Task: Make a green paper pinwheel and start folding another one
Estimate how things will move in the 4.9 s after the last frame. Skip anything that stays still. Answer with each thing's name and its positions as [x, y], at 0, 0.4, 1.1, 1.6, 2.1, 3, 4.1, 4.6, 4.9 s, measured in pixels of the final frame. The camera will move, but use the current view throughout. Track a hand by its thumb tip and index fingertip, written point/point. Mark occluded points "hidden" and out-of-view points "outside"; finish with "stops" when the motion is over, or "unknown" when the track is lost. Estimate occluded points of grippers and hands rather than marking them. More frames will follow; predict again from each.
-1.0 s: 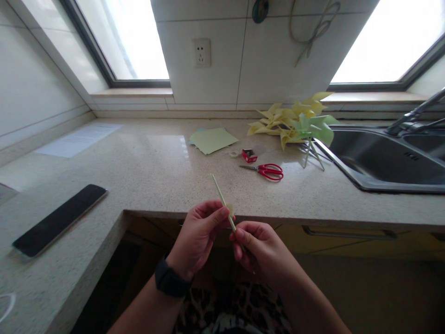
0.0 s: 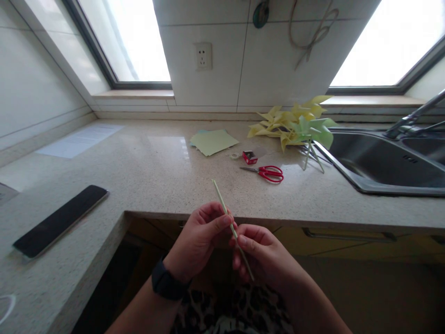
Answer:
rolled green paper stick: [231, 225] [231, 219] [228, 226] [229, 225] [232, 231] [230, 245] [224, 229] [224, 227] [225, 221]
left hand: [234, 217]/[230, 218] [234, 217]/[230, 215] [234, 229]/[228, 226] [235, 229]/[229, 222] [237, 230]/[227, 215] [234, 230]/[228, 231] [235, 234]/[235, 237] [235, 234]/[235, 237] [236, 231]/[238, 233]
right hand: [237, 235]/[233, 245] [233, 229]/[233, 224] [233, 236]/[235, 236] [242, 226]/[243, 226] [246, 222]/[237, 223] [237, 230]/[237, 233] [242, 242]/[240, 244] [232, 238]/[232, 240] [232, 237]/[233, 240]

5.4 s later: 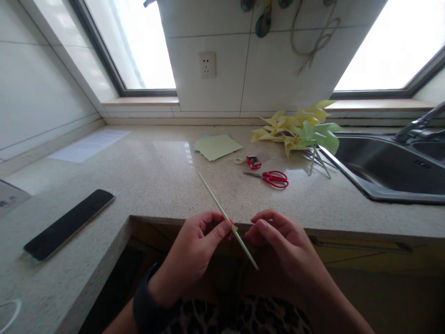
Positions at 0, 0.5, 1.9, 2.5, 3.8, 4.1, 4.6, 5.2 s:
rolled green paper stick: [227, 218] [222, 156] [224, 161] [225, 162] [223, 161] [223, 162] stops
small clear tape roll: [238, 161] [238, 161] [230, 159] [231, 160] [229, 159] [229, 160] [231, 164] [230, 168]
left hand: [235, 221]/[236, 229] [228, 157]/[226, 163] [225, 162]/[231, 160] [227, 162]/[233, 161] [225, 158]/[228, 161] [224, 158]/[227, 161] [227, 162]/[230, 164] [226, 161]/[228, 165]
right hand: [256, 220]/[251, 225] [248, 159]/[247, 160] [232, 165]/[236, 158] [234, 164]/[238, 163] [231, 164]/[236, 163] [233, 168]/[235, 159] [233, 169]/[230, 162] [235, 169]/[229, 169]

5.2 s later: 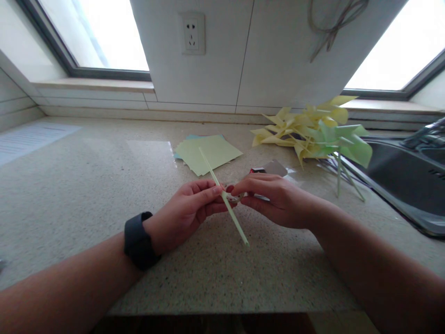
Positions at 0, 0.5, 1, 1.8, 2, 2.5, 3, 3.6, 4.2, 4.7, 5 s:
rolled green paper stick: [222, 193] [223, 195] [224, 196] [229, 200] [227, 199] [227, 199] [227, 199] [229, 206] stops
small clear tape roll: [232, 197] [235, 190] [233, 186] [240, 197] [237, 191] [237, 191] [236, 192] [238, 204] [237, 187] [235, 197] [236, 198]
left hand: [224, 187]/[228, 193] [227, 191]/[233, 192] [226, 193]/[233, 190] [236, 206]/[243, 210] [233, 201]/[241, 202] [233, 201]/[238, 206] [232, 200]/[240, 202] [234, 207]/[240, 211] [229, 200]/[237, 201] [232, 204]/[233, 213] [233, 205]/[239, 211]
right hand: [241, 201]/[230, 199] [241, 198]/[238, 195] [236, 197]/[246, 201] [244, 206]/[242, 197] [242, 199]/[245, 194] [241, 200]/[245, 193] [241, 199]/[245, 193] [248, 201]/[237, 195] [242, 194]/[246, 187] [239, 205]/[246, 200] [239, 206]/[247, 203]

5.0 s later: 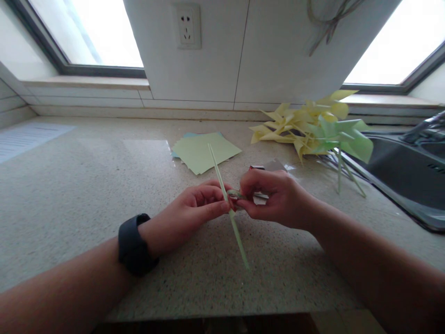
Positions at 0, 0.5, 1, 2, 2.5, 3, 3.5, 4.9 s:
rolled green paper stick: [228, 203] [229, 204] [229, 204] [230, 205] [230, 206] [229, 206] [232, 219] [231, 214]
small clear tape roll: [235, 197] [236, 197] [236, 199] [238, 201] [237, 201] [237, 204] [238, 219] [237, 216]
left hand: [232, 205]/[239, 210] [235, 206]/[240, 212] [233, 205]/[239, 212] [233, 207]/[236, 215] [233, 207]/[237, 216] [235, 207]/[240, 212] [239, 222]/[235, 230] [237, 216]/[233, 226]
right hand: [238, 205]/[247, 202] [238, 205]/[250, 206] [238, 205]/[247, 205] [238, 206]/[253, 206] [237, 204]/[252, 207] [246, 202]/[239, 194] [250, 220]/[250, 221] [260, 220]/[257, 219]

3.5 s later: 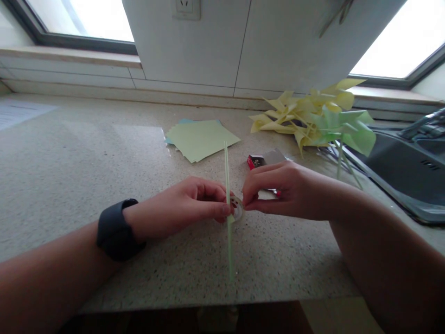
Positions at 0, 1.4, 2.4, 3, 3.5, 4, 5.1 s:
rolled green paper stick: [229, 208] [228, 203] [222, 188] [215, 176] [217, 178] [217, 178] [219, 182]
small clear tape roll: [235, 208] [234, 204] [230, 188] [225, 174] [246, 161] [232, 183] hidden
left hand: [237, 211]/[231, 219] [235, 205]/[229, 216] [230, 187]/[229, 196] [221, 174]/[226, 176] [223, 174]/[224, 180] [225, 178]/[220, 188] [225, 178]/[225, 186]
right hand: [248, 209]/[248, 210] [258, 210]/[256, 208] [249, 190]/[253, 190] [225, 185]/[232, 182] [247, 167]/[242, 158] [242, 187]/[228, 182] [242, 187]/[222, 187]

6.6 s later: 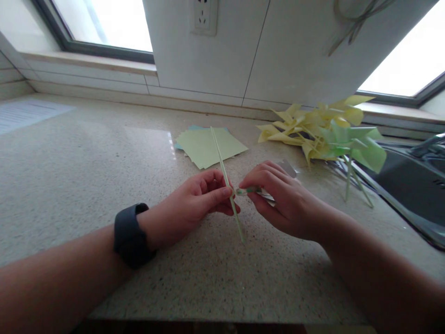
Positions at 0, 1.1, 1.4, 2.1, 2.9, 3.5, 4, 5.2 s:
rolled green paper stick: [228, 186] [232, 186] [232, 184] [237, 182] [242, 172] [246, 174] [250, 174] [239, 168]
small clear tape roll: [249, 191] [256, 192] [256, 190] [257, 191] [258, 185] [256, 185] hidden [250, 182]
left hand: [238, 190]/[234, 194] [244, 196]/[238, 201] [242, 197]/[235, 199] [244, 197]/[258, 181] [250, 209]/[239, 202] [248, 203]/[248, 208] [248, 205]/[249, 209] [243, 197]/[247, 202]
right hand: [251, 195]/[242, 194] [239, 198]/[241, 200] [240, 197]/[242, 200] [234, 199]/[230, 198] [238, 194]/[240, 191] [243, 190]/[234, 192] [243, 193]/[242, 194] [246, 182]/[237, 189]

